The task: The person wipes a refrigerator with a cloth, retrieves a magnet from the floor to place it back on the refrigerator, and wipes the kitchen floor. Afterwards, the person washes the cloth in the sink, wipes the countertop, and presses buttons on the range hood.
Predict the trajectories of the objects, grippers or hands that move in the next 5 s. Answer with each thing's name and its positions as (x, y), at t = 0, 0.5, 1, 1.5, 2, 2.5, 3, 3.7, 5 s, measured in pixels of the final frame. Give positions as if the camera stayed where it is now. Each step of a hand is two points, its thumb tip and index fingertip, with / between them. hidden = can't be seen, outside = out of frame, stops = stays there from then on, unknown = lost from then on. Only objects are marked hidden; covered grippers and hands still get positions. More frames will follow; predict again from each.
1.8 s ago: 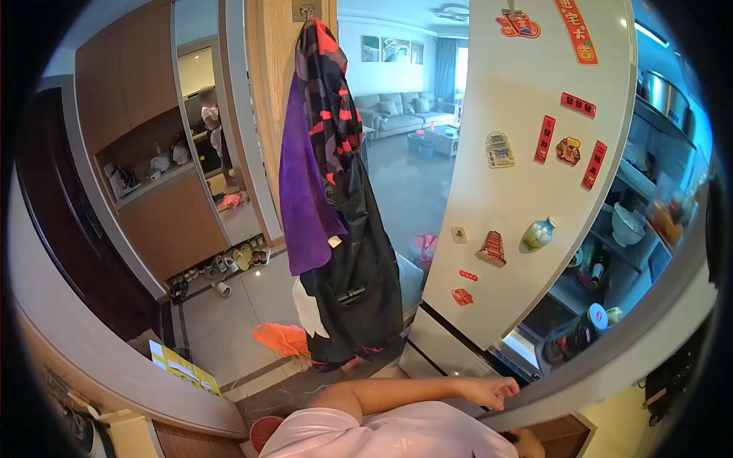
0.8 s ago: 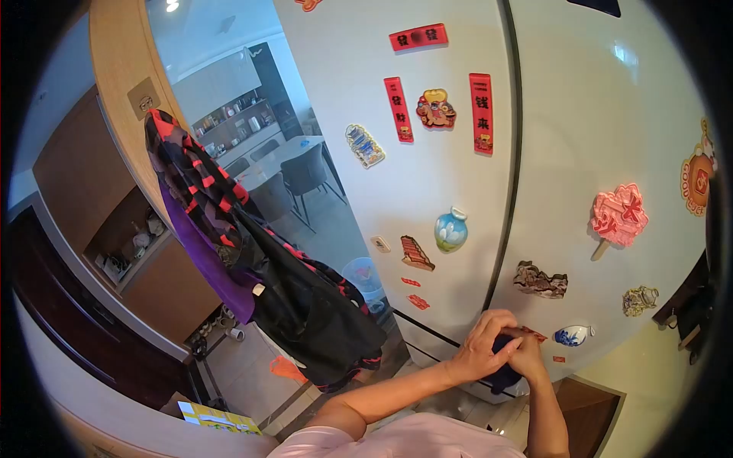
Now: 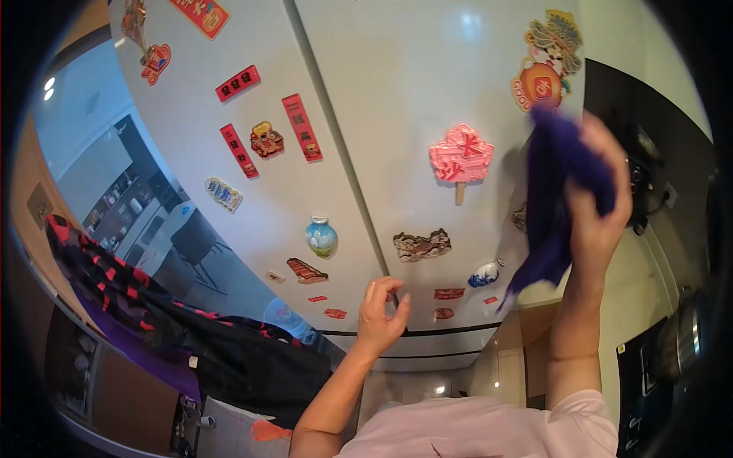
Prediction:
dark purple cleaning cloth: (555, 195) (512, 227) outside (373, 82) outside hidden (545, 64) (553, 226) (573, 338)
left hand: (407, 298)/(400, 283) (399, 295)/(392, 280) (389, 307)/(382, 293) (374, 326)/(369, 314) (367, 335)/(363, 328) (380, 337)/(379, 329) (410, 349)/(411, 339) (412, 355)/(414, 344) (453, 274)/(450, 269)
right hand: (566, 178)/(577, 137) (518, 249)/(509, 219) unknown

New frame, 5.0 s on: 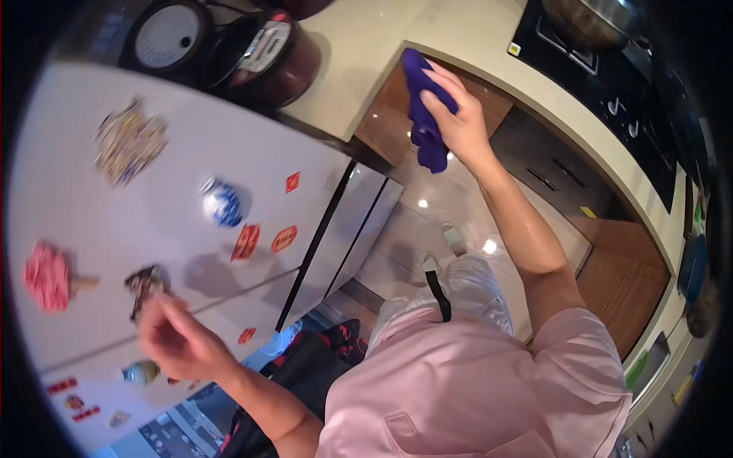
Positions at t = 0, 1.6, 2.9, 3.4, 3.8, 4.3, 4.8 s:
dark purple cleaning cloth: (426, 109) (359, 233) hidden (346, 245) (356, 232) (353, 238) (352, 237)
gold and blue winged magnet: hidden hidden hidden (404, 180) (420, 188) stops
left hand: (168, 301)/(162, 302) (370, 243)/(357, 232) (332, 264)/(323, 270) (345, 249)/(341, 250) (349, 232)/(358, 235) (343, 237)/(352, 240) (341, 237)/(351, 239)
right hand: (424, 96)/(420, 74) (419, 187)/(416, 182) (384, 170)/(380, 165) (410, 181)/(408, 177) (425, 189)/(414, 181) (422, 186)/(420, 183) (427, 188)/(421, 179)

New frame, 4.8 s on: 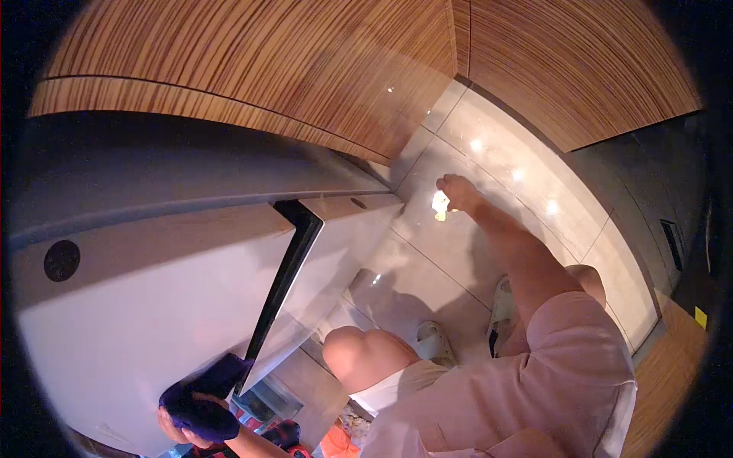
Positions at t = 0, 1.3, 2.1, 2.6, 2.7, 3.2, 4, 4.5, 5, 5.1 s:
dark purple cleaning cloth: (204, 403) (205, 400) (207, 403) (208, 403) (208, 402) (206, 396) outside hidden hidden hidden
gold and blue winged magnet: (441, 204) (438, 202) (439, 203) (446, 203) (445, 202) (418, 151) hidden hidden hidden hidden
left hand: (182, 393)/(179, 430) (181, 391)/(180, 429) (183, 390)/(182, 431) (184, 389)/(182, 432) (184, 389)/(181, 432) (195, 393)/(192, 424) outside unknown
right hand: (451, 208)/(442, 189) (446, 201)/(445, 190) (449, 200)/(448, 195) (454, 209)/(455, 188) (449, 209)/(449, 191) (450, 153)/(444, 155) unknown

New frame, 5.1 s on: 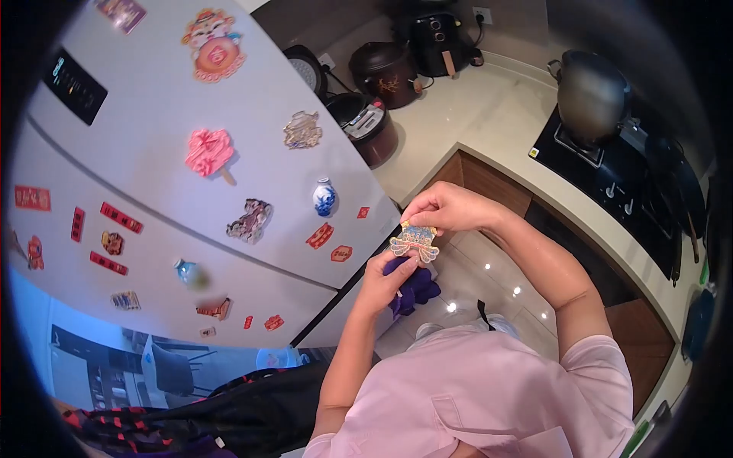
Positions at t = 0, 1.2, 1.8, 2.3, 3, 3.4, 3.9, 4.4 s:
dark purple cleaning cloth: (412, 289) (351, 284) (328, 275) (306, 267) (316, 286) (323, 297) (329, 301) (328, 307)
gold and blue winged magnet: (416, 240) (339, 234) (319, 228) (323, 227) (266, 95) (253, 93) (250, 90) (245, 91)
left hand: (413, 259)/(418, 256) (334, 253)/(345, 253) (310, 243)/(319, 241) (304, 228)/(311, 228) (303, 250)/(311, 247) (307, 263)/(316, 261) (314, 267)/(322, 265) (315, 275)/(323, 273)
right hand: (413, 223)/(408, 225) (356, 226)/(351, 221) (342, 228)/(342, 227) (336, 212)/(335, 210) (280, 104)/(282, 104) (263, 104)/(268, 113) (261, 102)/(270, 114) (284, 115)/(252, 99)

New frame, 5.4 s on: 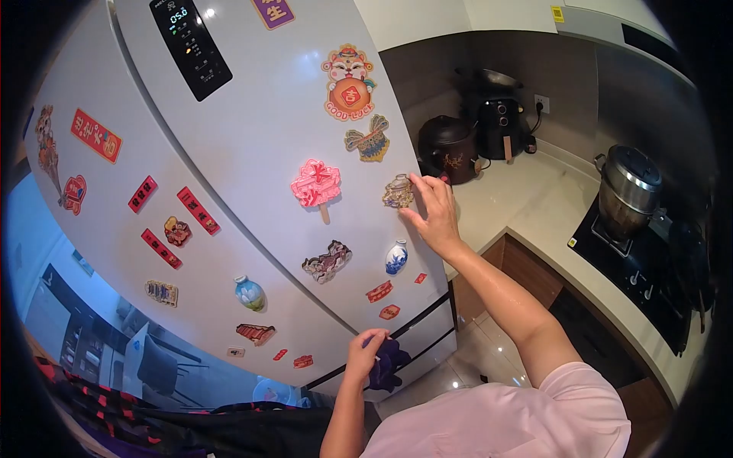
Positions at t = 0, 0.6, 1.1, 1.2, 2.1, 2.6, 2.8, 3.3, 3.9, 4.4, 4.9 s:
dark purple cleaning cloth: (387, 364) (393, 362) (401, 361) (402, 363) (386, 373) (379, 375) (379, 374) (366, 374) (303, 245) (364, 314) (311, 340)
pink popsicle-shaped magnet: (315, 184) (315, 184) (315, 184) (315, 184) (274, 168) (265, 161) stops
left hand: (383, 333)/(388, 334) (388, 333)/(393, 333) (400, 332)/(405, 334) (400, 332)/(405, 334) (378, 346)/(384, 346) (374, 348)/(380, 349) (372, 349)/(378, 350) (349, 349)/(357, 346) (291, 337)/(282, 322) (290, 371)/(285, 361) (304, 385)/(305, 376)
right hand: (407, 212)/(415, 175) (405, 210)/(409, 178) (408, 211)/(405, 178) (403, 213)/(400, 178) (292, 182)/(270, 145) (343, 275)/(321, 258) (344, 271)/(323, 257) (343, 285)/(327, 262) (331, 238)/(307, 238) (373, 313)/(349, 303) (333, 341)/(312, 339)

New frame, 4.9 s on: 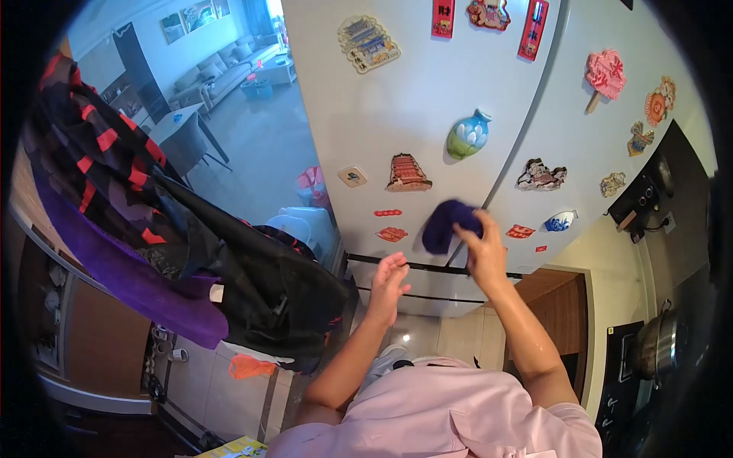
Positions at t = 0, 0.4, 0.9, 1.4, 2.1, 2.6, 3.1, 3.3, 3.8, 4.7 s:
dark purple cleaning cloth: (450, 227) (424, 177) (300, 73) outside hidden hidden hidden hidden (610, 176) (426, 271)
left hand: (403, 267)/(402, 255) (437, 199)/(423, 155) (316, 73)/(294, 30) outside unknown
right hand: (469, 245)/(457, 228) (469, 279)/(467, 243) (527, 294)/(523, 286) (542, 292)/(537, 286) (549, 302)/(545, 297) (560, 308)/(556, 304) (554, 325)/(550, 321) (558, 325)/(554, 321) (555, 322)/(550, 319) (527, 340)/(524, 338)

